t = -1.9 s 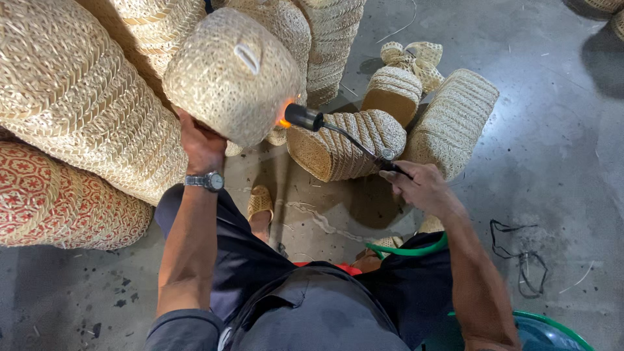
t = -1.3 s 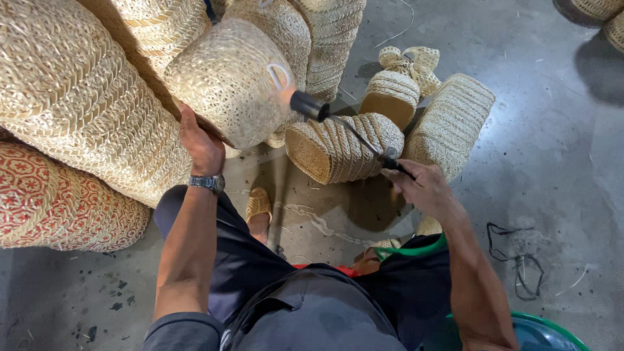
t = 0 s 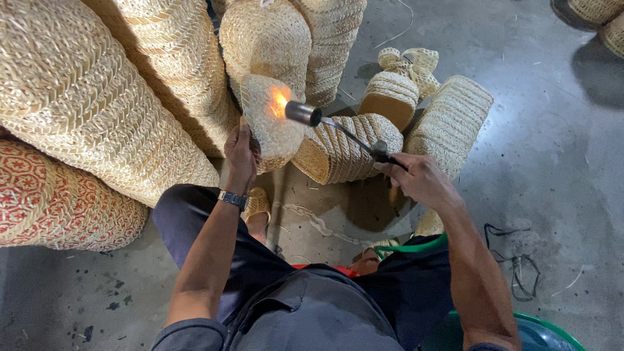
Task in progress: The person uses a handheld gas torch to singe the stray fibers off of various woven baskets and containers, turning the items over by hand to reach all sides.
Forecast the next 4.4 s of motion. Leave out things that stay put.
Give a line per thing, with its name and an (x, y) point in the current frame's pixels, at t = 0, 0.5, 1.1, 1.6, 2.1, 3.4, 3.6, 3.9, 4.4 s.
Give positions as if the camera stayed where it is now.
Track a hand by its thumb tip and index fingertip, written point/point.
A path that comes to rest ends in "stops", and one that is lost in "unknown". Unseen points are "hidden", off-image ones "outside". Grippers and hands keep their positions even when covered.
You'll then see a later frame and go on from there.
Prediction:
gas torch with green hose: (347, 135) (338, 152) (341, 136) (369, 148) (373, 104) (459, 72) (459, 74) (467, 75) (459, 76)
woven basket with white loop: (271, 122) (260, 116) (262, 112) (259, 105) (280, 106) outside (280, 8) (274, 14) (274, 14)
left hand: (243, 125)/(251, 135) (232, 121)/(244, 108) (232, 124)/(240, 113) (210, 118)/(221, 109) (244, 105)/(243, 118) (284, 19)/outside (262, 1)/outside (281, 53)/(259, 37) (323, 133)/(319, 146)
right hand: (384, 166)/(386, 174) (379, 182)/(376, 177) (384, 174)/(374, 167) (405, 180)/(414, 197) (409, 152)/(411, 169) (454, 115)/(446, 122) (454, 117)/(446, 122) (460, 114)/(451, 124) (452, 114)/(443, 124)

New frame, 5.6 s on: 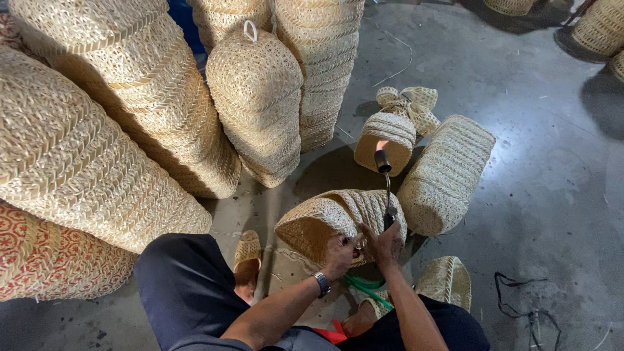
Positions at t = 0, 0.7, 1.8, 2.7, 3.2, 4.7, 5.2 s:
gas torch with green hose: (388, 187) (415, 174) (406, 185) (317, 197) (298, 195) (350, 226) (339, 179)
woven basket with white loop: (310, 232) (323, 195) (335, 211) (306, 158) (298, 164) (268, 151) (292, 168)
stack of nested woven baskets: (363, 216) (271, 336) stops
left hand: (359, 235)/(356, 246) (321, 258)/(323, 249) (297, 256)/(299, 255) (278, 216)/(275, 203) (272, 220)/(268, 198) (251, 212)/(244, 191) (276, 229)/(275, 216)
right hand: (359, 228)/(390, 230) (393, 220)/(396, 235) (380, 245)/(391, 250) (335, 246)/(341, 241) (330, 249)/(334, 238) (367, 270)/(375, 271) (342, 233)/(355, 227)

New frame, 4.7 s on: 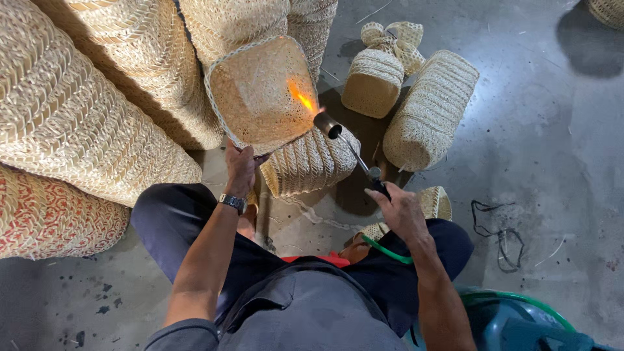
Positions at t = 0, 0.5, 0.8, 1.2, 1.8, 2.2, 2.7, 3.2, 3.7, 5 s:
gas torch with green hose: (354, 153) (343, 103) (385, 86) (406, 90) (375, 94) (326, 141) (303, 121) (345, 128) (343, 118) (331, 146)
woven basket with white loop: (261, 95) (286, 114) (305, 120) (351, 181) (330, 164) (308, 126) (287, 112) (272, 107) (265, 101) (273, 91)
left hand: (252, 148)/(244, 128) (279, 165)/(277, 153) (302, 178)/(302, 176) (284, 177)/(277, 166) (292, 180)/(292, 175) (276, 161)/(273, 153) (267, 155)/(261, 146) (255, 149)/(249, 140) (254, 150)/(237, 137) (256, 144)/(246, 134)
right hand: (371, 191)/(378, 194) (349, 156)/(359, 154) (354, 145)/(365, 151) (394, 150)/(407, 155) (381, 146)/(391, 149) (344, 179)/(353, 180) (335, 168)/(342, 162) (358, 168)/(369, 170) (359, 166)/(368, 165) (352, 185)/(362, 189)

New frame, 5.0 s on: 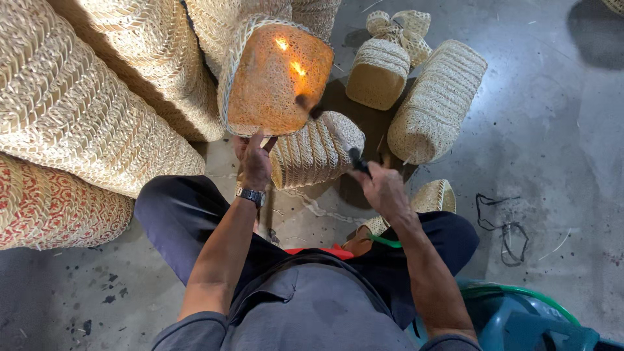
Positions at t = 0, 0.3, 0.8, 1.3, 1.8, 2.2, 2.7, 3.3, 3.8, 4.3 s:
gas torch with green hose: (334, 135) (336, 127) (325, 107) (329, 131) (417, 128) (370, 139) (357, 145) (361, 120) (361, 103) (358, 94)
woven basket with white loop: (276, 78) (285, 78) (301, 90) (299, 97) (298, 105) (269, 89) (273, 97) (264, 106) (243, 101) (228, 80)
left hand: (259, 132)/(248, 122) (266, 134)/(253, 119) (274, 134)/(268, 121) (263, 123)/(264, 119) (254, 93)/(254, 81) (269, 76)/(275, 60) (260, 99)/(261, 86) (224, 97)/(229, 96) (184, 92)/(188, 91) (161, 84)/(172, 79)
right hand: (355, 174)/(365, 178) (351, 165)/(360, 167) (351, 157)/(351, 147) (352, 172)/(358, 164) (422, 181)/(417, 194) (394, 189)/(394, 201) (379, 186)/(382, 197) (393, 164)/(390, 166) (410, 145)/(402, 146) (407, 143)/(406, 150)

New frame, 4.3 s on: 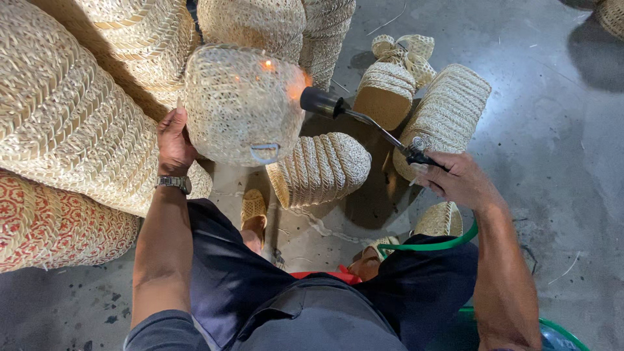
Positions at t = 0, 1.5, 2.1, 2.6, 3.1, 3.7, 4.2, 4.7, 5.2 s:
gas torch with green hose: (372, 123) (386, 126) (370, 144) (355, 171) (391, 133) (371, 152) (358, 175) (375, 122) (372, 128)
woven basket with white loop: (244, 105) (271, 106) (287, 118) (271, 106) (269, 111) (275, 93) (276, 87) (285, 113) (273, 121)
left hand: (180, 109)/(190, 104) (218, 119)/(224, 133) (253, 135)/(258, 136) (245, 134)/(252, 121) (219, 135)/(234, 121) (235, 124)/(247, 116) (248, 121)/(259, 116) (246, 137)/(253, 138) (221, 131)/(228, 128)
right hand: (422, 172)/(421, 179) (414, 174)/(414, 184) (402, 192)/(398, 187) (390, 209)/(390, 207) (426, 180)/(429, 197) (405, 200)/(408, 214) (396, 215)/(399, 220) (416, 176)/(410, 176) (427, 172)/(420, 176)

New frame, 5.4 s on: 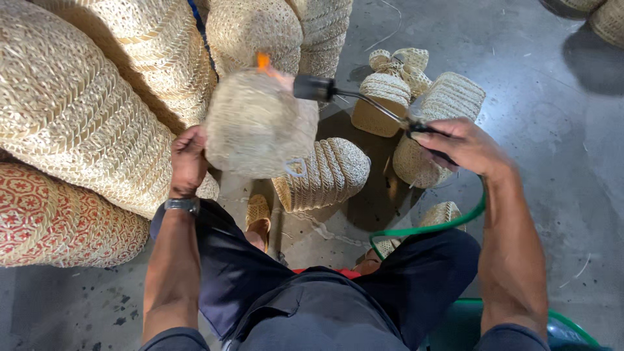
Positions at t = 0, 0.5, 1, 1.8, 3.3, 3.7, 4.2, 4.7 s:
gas torch with green hose: (372, 102) (365, 141) (433, 96) (464, 78) (406, 106) (396, 146) (388, 152) (421, 152)
woven basket with white loop: (260, 124) (254, 98) (286, 85) (260, 5) (262, 16) stops
woven basket with rounded square rim: (284, 193) (284, 193) (284, 193) (284, 193) (305, 196) (315, 189) (320, 194) (320, 175)
stack of nested woven baskets: (326, 175) (326, 175) (326, 175) (326, 175) (343, 169) (357, 182) (367, 187) (374, 184)
left hand: (202, 131)/(208, 128) (225, 129)/(232, 126) (256, 117)/(261, 113) (253, 15)/(216, 11) (335, 175)/(334, 180) (357, 177)/(355, 194) (360, 181)/(357, 201) (342, 189)/(334, 196)
right hand: (420, 138)/(422, 152) (403, 178)/(408, 192) (443, 151)/(439, 161) (456, 123)/(450, 131) (397, 149)/(406, 157) (364, 178)/(391, 184) (360, 186)/(393, 183) (390, 179)/(412, 185)

